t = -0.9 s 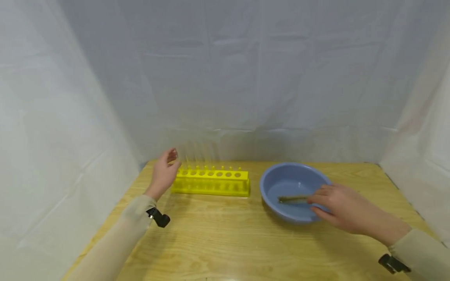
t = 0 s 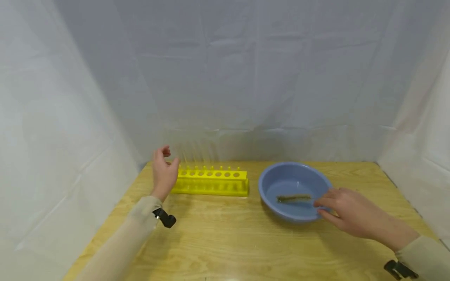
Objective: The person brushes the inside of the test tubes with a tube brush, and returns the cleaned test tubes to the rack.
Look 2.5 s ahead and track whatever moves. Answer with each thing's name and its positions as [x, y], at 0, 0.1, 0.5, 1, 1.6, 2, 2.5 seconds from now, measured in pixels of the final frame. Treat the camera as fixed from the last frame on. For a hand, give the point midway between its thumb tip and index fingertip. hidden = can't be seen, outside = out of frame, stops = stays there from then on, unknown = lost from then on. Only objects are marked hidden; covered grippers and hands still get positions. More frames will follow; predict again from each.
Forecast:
clear glass test tube: [174, 155] [174, 154] [177, 155] [178, 154] [172, 147] [171, 144] [181, 149]
left hand: [170, 152] [171, 151] [176, 152] [178, 154] [171, 141] [167, 133] [183, 138]
right hand: [306, 210] [307, 209] [309, 209] [311, 209] [316, 208] stops

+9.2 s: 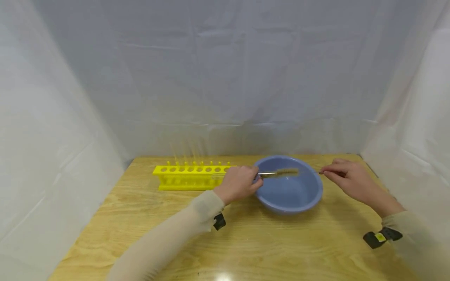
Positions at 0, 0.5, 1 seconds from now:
wire-handled tube brush: [291, 172] [278, 175] [271, 176]
right hand: [312, 172] [300, 175] [291, 175]

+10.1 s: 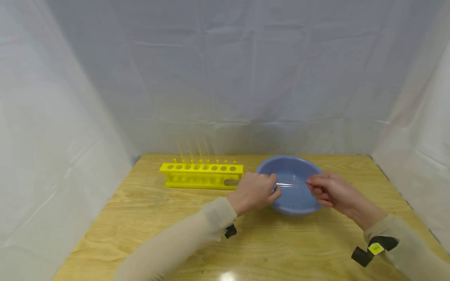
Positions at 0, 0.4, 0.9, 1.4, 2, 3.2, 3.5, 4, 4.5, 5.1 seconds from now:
clear glass test tube: [260, 184] [259, 182] [260, 183] [260, 183] [260, 183] [262, 184] [262, 183] [259, 184] [252, 185] [249, 185]
wire-handled tube brush: [263, 184] [262, 182] [263, 183] [263, 183] [262, 183] [265, 184] [265, 184] [275, 182] [285, 181] [295, 179]
left hand: [266, 185] [264, 185] [265, 186] [265, 184] [265, 185] [264, 186] [263, 187] [257, 185] [253, 187] [251, 188]
right hand: [299, 183] [293, 179] [296, 184] [297, 185] [296, 188] [301, 183] [302, 184] [314, 182] [329, 180] [344, 176]

